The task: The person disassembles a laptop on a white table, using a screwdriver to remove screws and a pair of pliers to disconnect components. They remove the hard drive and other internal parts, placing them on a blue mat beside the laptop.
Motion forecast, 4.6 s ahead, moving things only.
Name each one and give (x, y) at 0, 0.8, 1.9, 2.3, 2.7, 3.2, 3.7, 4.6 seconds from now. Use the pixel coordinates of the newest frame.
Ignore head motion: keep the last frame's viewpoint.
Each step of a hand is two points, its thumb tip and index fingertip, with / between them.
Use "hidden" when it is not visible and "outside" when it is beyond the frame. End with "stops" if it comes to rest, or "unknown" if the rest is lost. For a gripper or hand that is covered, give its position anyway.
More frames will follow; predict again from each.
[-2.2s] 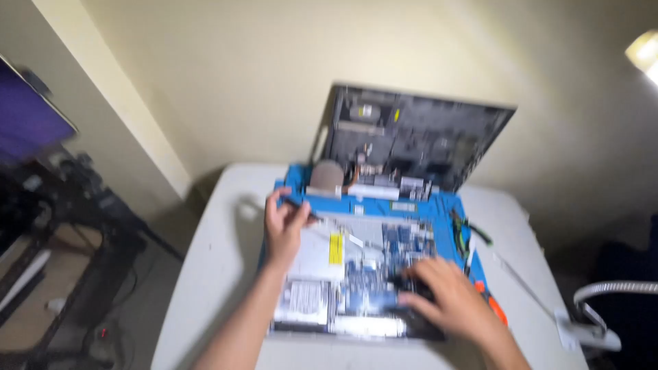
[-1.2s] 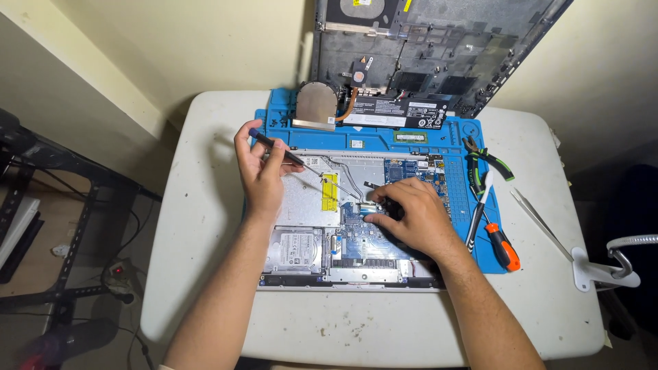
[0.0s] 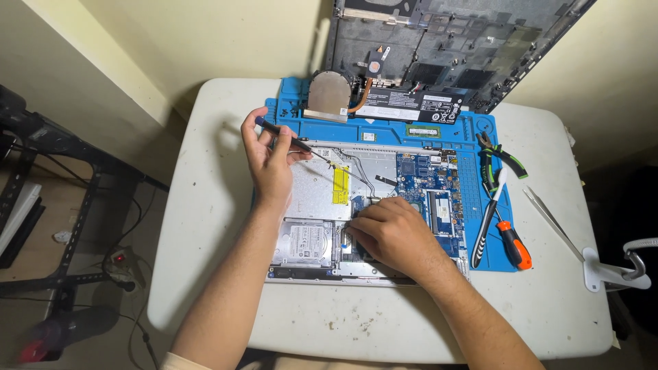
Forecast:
right hand: (355, 232)/(352, 227) (356, 228)/(353, 223) (345, 253)/(347, 245) (345, 248)/(348, 242) (345, 246)/(347, 241) (354, 245)/(364, 232) (384, 233)/(387, 223) (376, 235)/(376, 231)

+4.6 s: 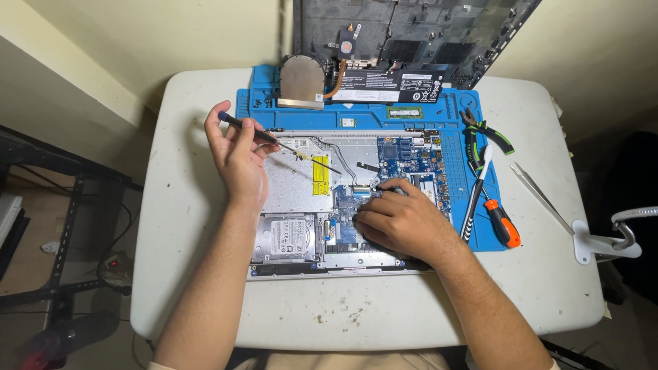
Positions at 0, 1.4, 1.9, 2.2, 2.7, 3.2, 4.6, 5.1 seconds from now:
right hand: (359, 225)/(359, 221) (358, 217)/(359, 215) (356, 217)/(354, 212) (357, 227)/(358, 215) (354, 227)/(360, 221) (361, 229)/(366, 222) (434, 162)/(438, 162) (461, 158)/(465, 159)

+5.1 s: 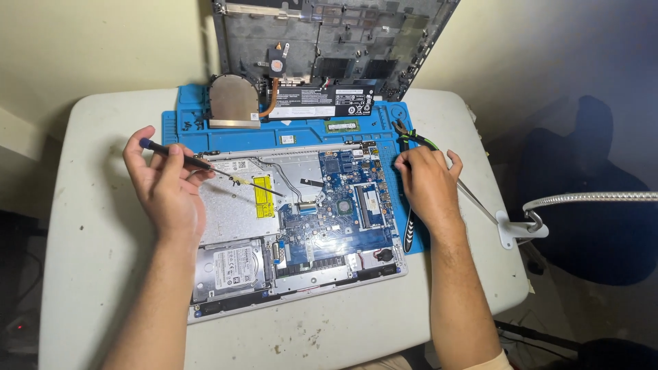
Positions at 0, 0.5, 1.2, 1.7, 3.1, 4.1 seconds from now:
right hand: (397, 166)/(401, 167) (397, 162)/(398, 162) (404, 160)/(397, 161) (312, 252)/(317, 242) (309, 268)/(311, 266) (304, 262)/(303, 254)

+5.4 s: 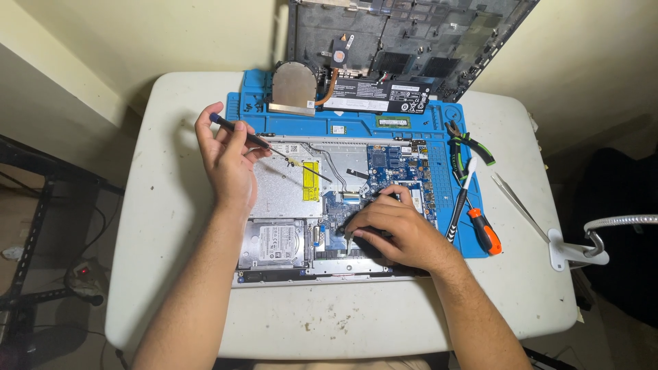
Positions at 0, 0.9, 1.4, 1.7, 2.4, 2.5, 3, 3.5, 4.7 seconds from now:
black precision screwdriver with blue cap: (270, 149) (271, 150) (271, 149) (272, 149) (272, 150) (271, 149) (275, 150) (275, 135) (215, 128)
left hand: (237, 125)/(217, 107) (237, 126)/(217, 107) (237, 125)/(216, 107) (237, 126)/(218, 109) (241, 126)/(224, 109) (241, 127)/(224, 109) (240, 126)/(222, 109) (235, 125)/(209, 113) (178, 117)/(148, 91)
right hand: (349, 234)/(346, 233) (353, 221)/(354, 212) (352, 226)/(352, 208) (351, 225)/(350, 197) (353, 225)/(348, 200) (354, 223)/(350, 202) (358, 216)/(358, 201) (369, 203)/(370, 192) (378, 202)/(368, 193)

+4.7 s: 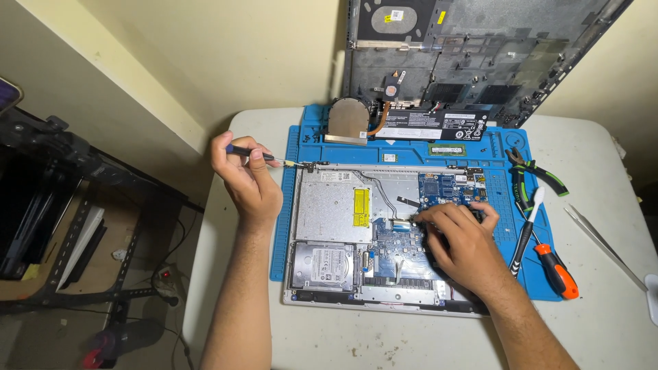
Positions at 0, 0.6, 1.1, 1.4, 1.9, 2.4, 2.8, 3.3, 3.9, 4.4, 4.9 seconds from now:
black precision screwdriver with blue cap: (280, 160) (280, 162) (344, 151) (327, 145) (318, 149) (325, 154) stops
silver optical drive with yellow label: (333, 213) (333, 213) (333, 213) (333, 213) (333, 213) (333, 213) (333, 214) (324, 212) (275, 206) (304, 169) (454, 121)
left hand: (251, 151)/(230, 132) (268, 156)/(252, 137) (321, 136)/(300, 136) (304, 130)/(286, 130) (288, 141)/(284, 138) (295, 166)/(289, 158) (303, 198)/(296, 193) (305, 198)/(291, 188) (257, 187)/(247, 185) (266, 164)/(261, 153) (429, 115)/(426, 98)
right hand: (430, 230)/(420, 221) (429, 229)/(419, 221) (468, 201)/(471, 189) (464, 202)/(467, 188) (458, 206)/(460, 189) (451, 216)/(449, 204) (375, 271)/(377, 222) (363, 273)/(364, 221) (367, 266)/(366, 223) (368, 267)/(371, 223) (371, 269)/(371, 225)

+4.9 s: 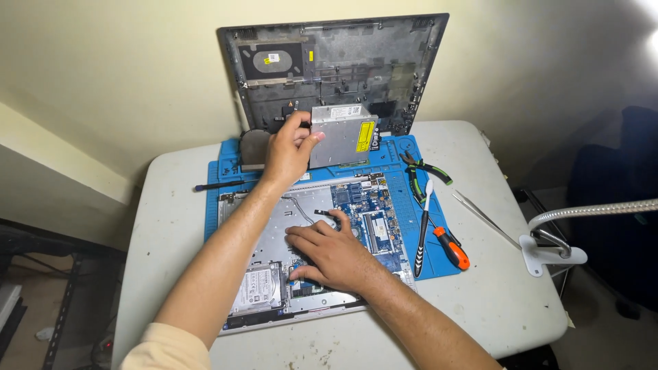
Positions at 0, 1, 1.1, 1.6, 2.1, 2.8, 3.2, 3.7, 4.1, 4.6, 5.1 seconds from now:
2.5-inch hard drive in caddy: (257, 287) (257, 287) (257, 287) (257, 287) (257, 287) (252, 289) (250, 288) (253, 288) (250, 288) (216, 286) (233, 267)
left hand: (321, 135)/(316, 121) (328, 128)/(320, 116) (330, 129)/(319, 114) (318, 139)/(308, 126) (214, 261)/(216, 247) (235, 314)/(221, 289) (235, 305)/(225, 284) (231, 286)/(226, 280) (224, 286)/(222, 277) (195, 301)/(203, 281) (229, 290)/(235, 252)
right hand: (286, 280)/(289, 240) (285, 276)/(289, 240) (285, 276)/(289, 240) (289, 279)/(287, 236) (297, 259)/(287, 242) (282, 310)/(281, 280) (283, 312)/(280, 283) (282, 304)/(288, 286) (282, 304)/(286, 286) (283, 310)/(278, 289) (281, 310)/(278, 289)

